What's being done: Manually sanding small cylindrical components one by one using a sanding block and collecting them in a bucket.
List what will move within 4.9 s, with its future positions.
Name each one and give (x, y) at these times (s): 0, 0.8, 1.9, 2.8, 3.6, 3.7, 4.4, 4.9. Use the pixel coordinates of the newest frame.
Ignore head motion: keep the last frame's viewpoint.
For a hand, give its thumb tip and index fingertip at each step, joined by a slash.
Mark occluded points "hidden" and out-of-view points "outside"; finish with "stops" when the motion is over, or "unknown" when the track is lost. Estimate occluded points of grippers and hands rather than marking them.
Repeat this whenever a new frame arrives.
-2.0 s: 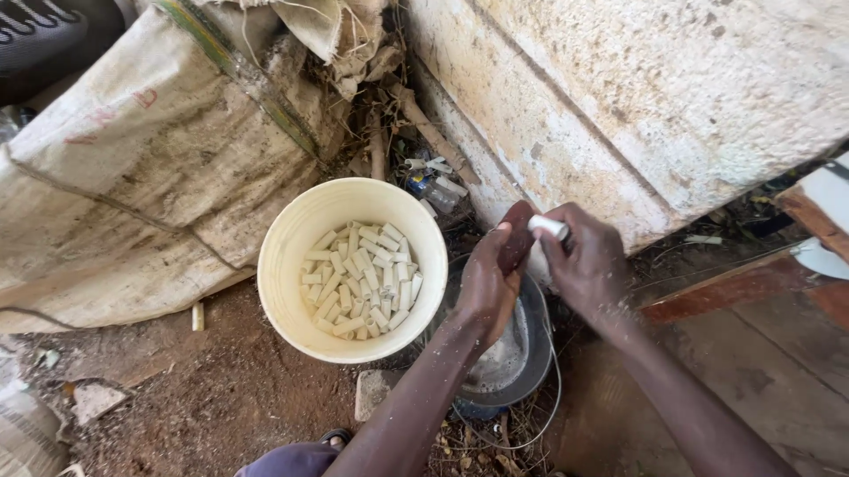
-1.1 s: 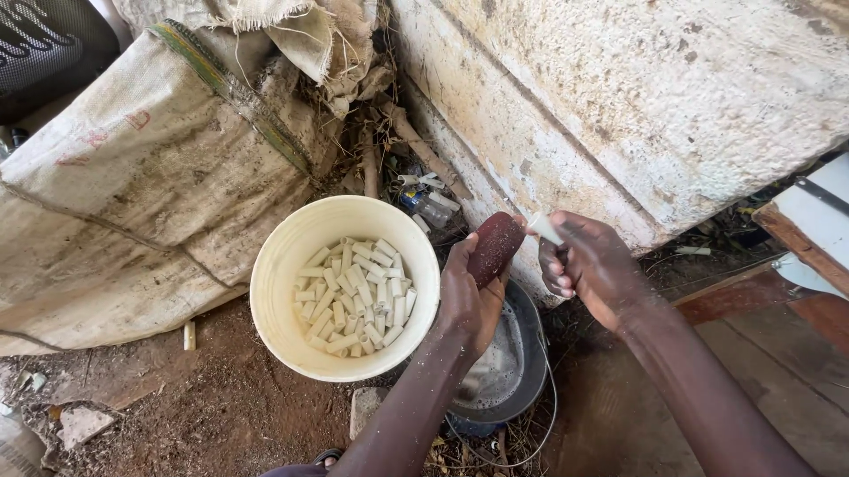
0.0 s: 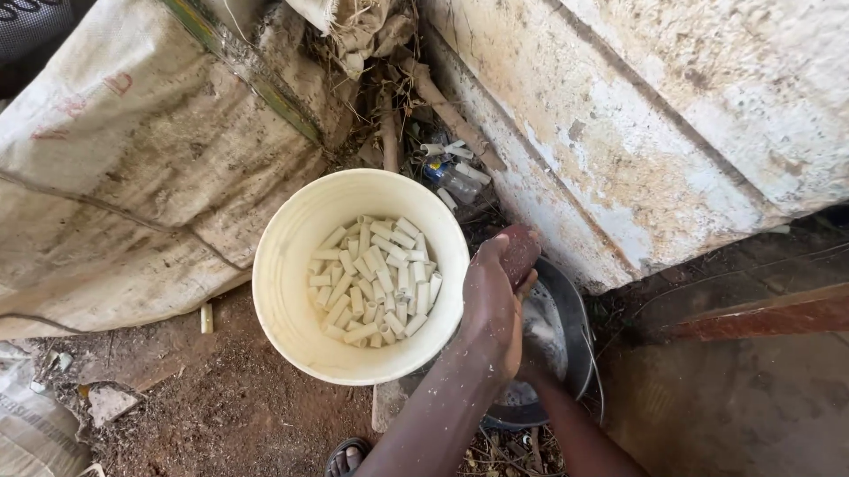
dark red sandpaper: (520, 250) hidden hidden hidden (554, 230) (552, 232) (521, 206) (557, 226)
short white tube: (586, 272) (593, 297) (555, 350) (616, 283) (599, 232) (583, 236) (561, 238) (595, 218)
left hand: (508, 240)/(512, 232) (512, 300)/(520, 312) (522, 293)/(523, 315) (553, 281)/(551, 286) (547, 221)/(570, 208) (528, 217)/(570, 215) (541, 216)/(547, 207) (540, 207)/(570, 195)
right hand: (525, 299)/(518, 299) (598, 282)/(556, 293) (526, 335)/(513, 337) (579, 301)/(567, 292) (606, 228)/(578, 229) (593, 236)/(578, 223) (559, 248)/(564, 240) (588, 244)/(588, 237)

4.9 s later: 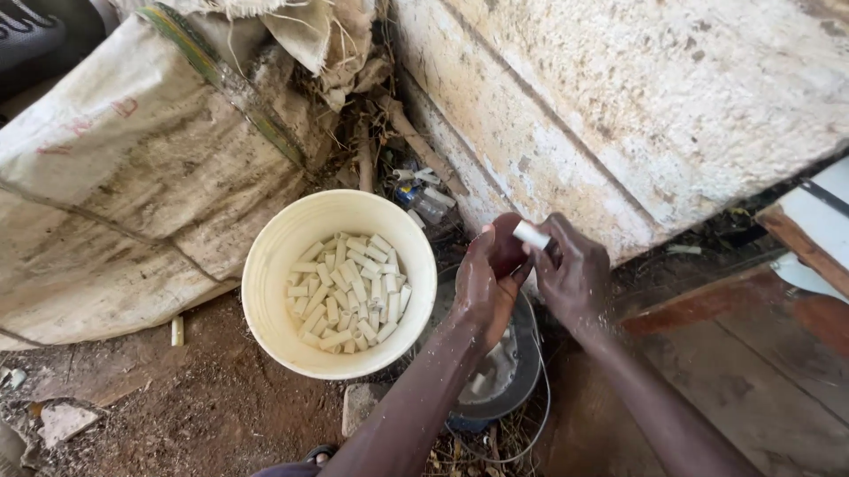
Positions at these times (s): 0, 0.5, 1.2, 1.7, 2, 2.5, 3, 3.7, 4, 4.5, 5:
dark red sandpaper: (505, 242) (490, 230) (500, 244) (505, 234) (506, 243) (505, 231) (495, 236) (486, 227) (484, 223) (486, 224) (503, 237)
short white tube: (532, 236) (503, 255) (555, 228) (528, 237) (562, 217) (554, 226) (506, 260) (539, 232) (535, 240) (517, 240) (545, 223)
left hand: (492, 228)/(515, 219) (502, 239)/(501, 243) (476, 232)/(489, 234) (508, 228)/(507, 234) (493, 240)/(507, 236) (502, 236)/(494, 235) (491, 234)/(496, 231) (514, 239)/(500, 203) (529, 243)/(504, 196) (495, 229)/(501, 213) (488, 227)/(484, 236)
right hand: (528, 256)/(527, 250) (506, 253)/(507, 249) (550, 235)/(557, 228) (536, 237)/(535, 233) (567, 215)/(572, 211) (563, 221)/(558, 214) (510, 251)/(507, 248) (536, 240)/(533, 217) (537, 244)/(520, 231) (522, 246)/(507, 230) (534, 231)/(545, 214)

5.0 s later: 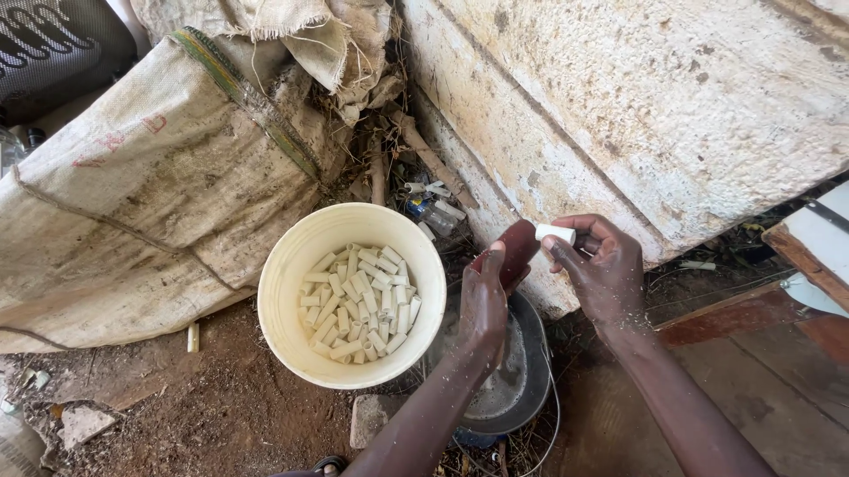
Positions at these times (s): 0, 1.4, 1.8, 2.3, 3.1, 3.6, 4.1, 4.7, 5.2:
dark red sandpaper: (513, 248) (503, 234) (506, 247) (488, 242) (467, 269) (469, 292) (472, 289) stops
short white tube: (554, 235) (521, 251) (541, 255) (547, 239) (529, 311) (523, 337) (535, 315) (514, 342) (512, 330)
left hand: (498, 238)/(495, 247) (487, 237)/(505, 231) (484, 239)/(503, 233) (481, 234)/(490, 226) (480, 268)/(480, 258) (476, 292)/(490, 302) (502, 317)/(521, 316) (488, 287)/(497, 300) (483, 287)/(495, 289)
right hand: (544, 242)/(554, 225) (521, 260)/(517, 246) (530, 267)/(527, 252) (546, 250)/(542, 229) (455, 378)/(449, 386) (528, 331)/(514, 332) (515, 318)/(513, 306) (525, 332)/(505, 327) (519, 329)/(508, 313)

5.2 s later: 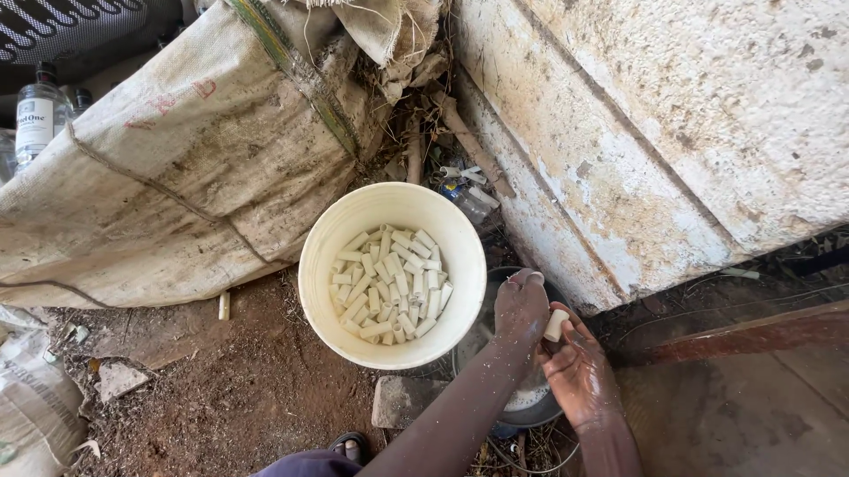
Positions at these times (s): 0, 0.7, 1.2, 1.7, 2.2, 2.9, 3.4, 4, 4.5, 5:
dark red sandpaper: (523, 277) (549, 245) (516, 248) (529, 246) (544, 257) (534, 259) (512, 260) (558, 251) (562, 247) (601, 246)
short white tube: (556, 325) (433, 273) hidden hidden hidden hidden hidden hidden hidden hidden
short white tube: hidden hidden hidden hidden hidden hidden (557, 314) (578, 263) (583, 268) (623, 241)
left hand: (532, 277)/(542, 281) (558, 242)/(555, 240) (535, 254)/(538, 261) (543, 249)/(545, 258) (559, 259)/(564, 267) (553, 258)/(550, 260) (521, 260)/(531, 269) (544, 242)/(571, 236) (557, 256)/(563, 258) (578, 264)/(596, 248)
right hand: (565, 324)/(551, 306) (455, 314)/(472, 281) (554, 329)/(551, 317) (501, 273)/(502, 269) (505, 300)/(501, 291) (510, 357)/(502, 339) (546, 320)/(548, 313) (571, 272)/(574, 262) (585, 270)/(582, 263) (622, 249)/(617, 243)

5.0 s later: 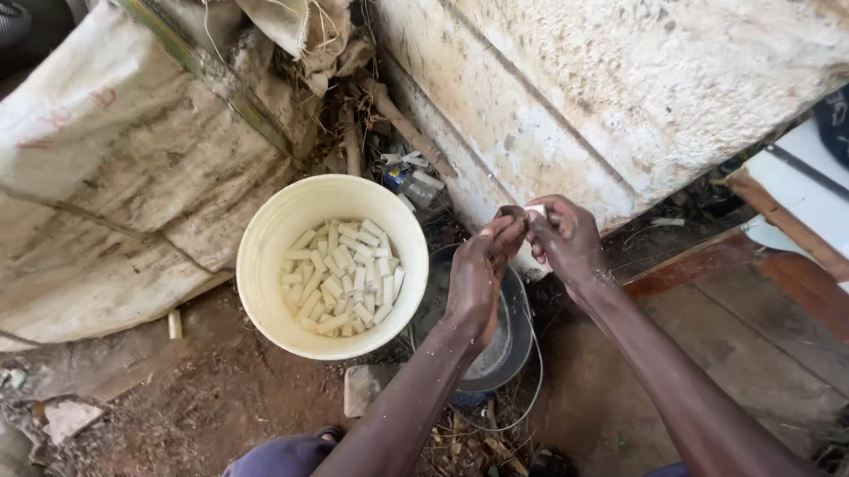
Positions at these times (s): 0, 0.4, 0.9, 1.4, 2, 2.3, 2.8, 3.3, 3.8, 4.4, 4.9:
dark red sandpaper: (509, 220) (476, 251) (491, 243) (502, 228) (494, 214) (501, 234) (496, 228) (489, 218) (497, 222) (483, 211) (481, 216)
short white tube: (535, 213) (510, 231) (517, 229) (535, 209) (506, 235) (524, 211) (546, 192) (535, 198) (523, 210) (493, 230) (495, 233)
left hand: (488, 240)/(508, 223) (459, 227)/(487, 242) (496, 210)/(514, 222) (504, 228)/(509, 221) (483, 221)/(493, 222) (485, 217)/(499, 215) (478, 223)/(483, 223) (485, 221)/(479, 225) (506, 206)/(506, 199) (476, 221)/(484, 221) (466, 219)/(476, 221)
right hand: (535, 221)/(531, 216) (500, 232)/(497, 224) (517, 233)/(505, 224) (535, 216)/(528, 196) (504, 245)/(502, 247) (508, 219)/(510, 217) (548, 193)/(538, 182) (538, 202)/(525, 189) (516, 217)/(513, 205) (498, 229)/(494, 223) (491, 240)/(490, 238)

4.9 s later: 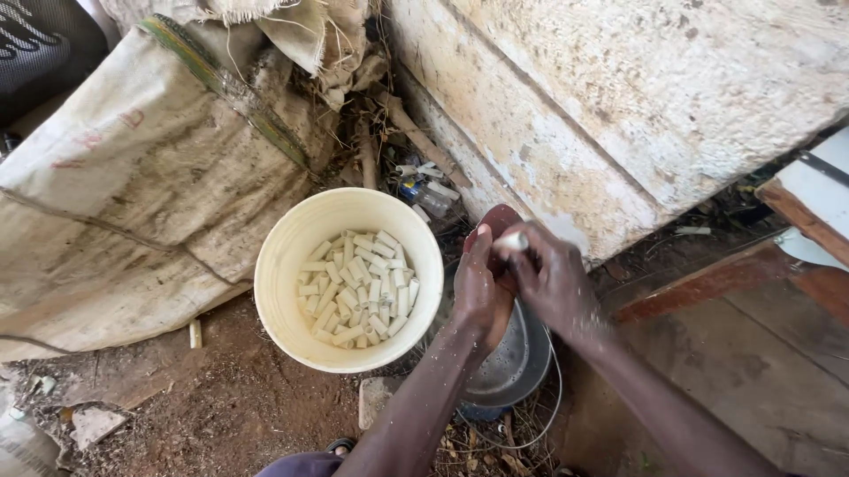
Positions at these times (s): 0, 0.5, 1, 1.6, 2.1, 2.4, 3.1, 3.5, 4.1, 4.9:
short white tube: (511, 242) (553, 209) (548, 211) (530, 221) (532, 225) (532, 228) (549, 208) (545, 210) (535, 219) (516, 237)
left hand: (481, 229)/(491, 231) (486, 224)/(493, 218) (491, 218)/(502, 205) (508, 220)/(513, 197) (523, 220)/(524, 194) (528, 221)/(525, 195) (496, 236)/(510, 227) (477, 229)/(477, 233) (484, 229)/(493, 231) (476, 227)/(489, 230)
right hand: (507, 250)/(505, 248) (561, 202)/(546, 197) (545, 224)/(537, 201) (524, 231)/(521, 210) (529, 237)/(517, 219) (532, 233)/(515, 220) (539, 217)/(538, 218) (550, 201)/(534, 201) (520, 239)/(521, 231) (516, 239)/(516, 226)

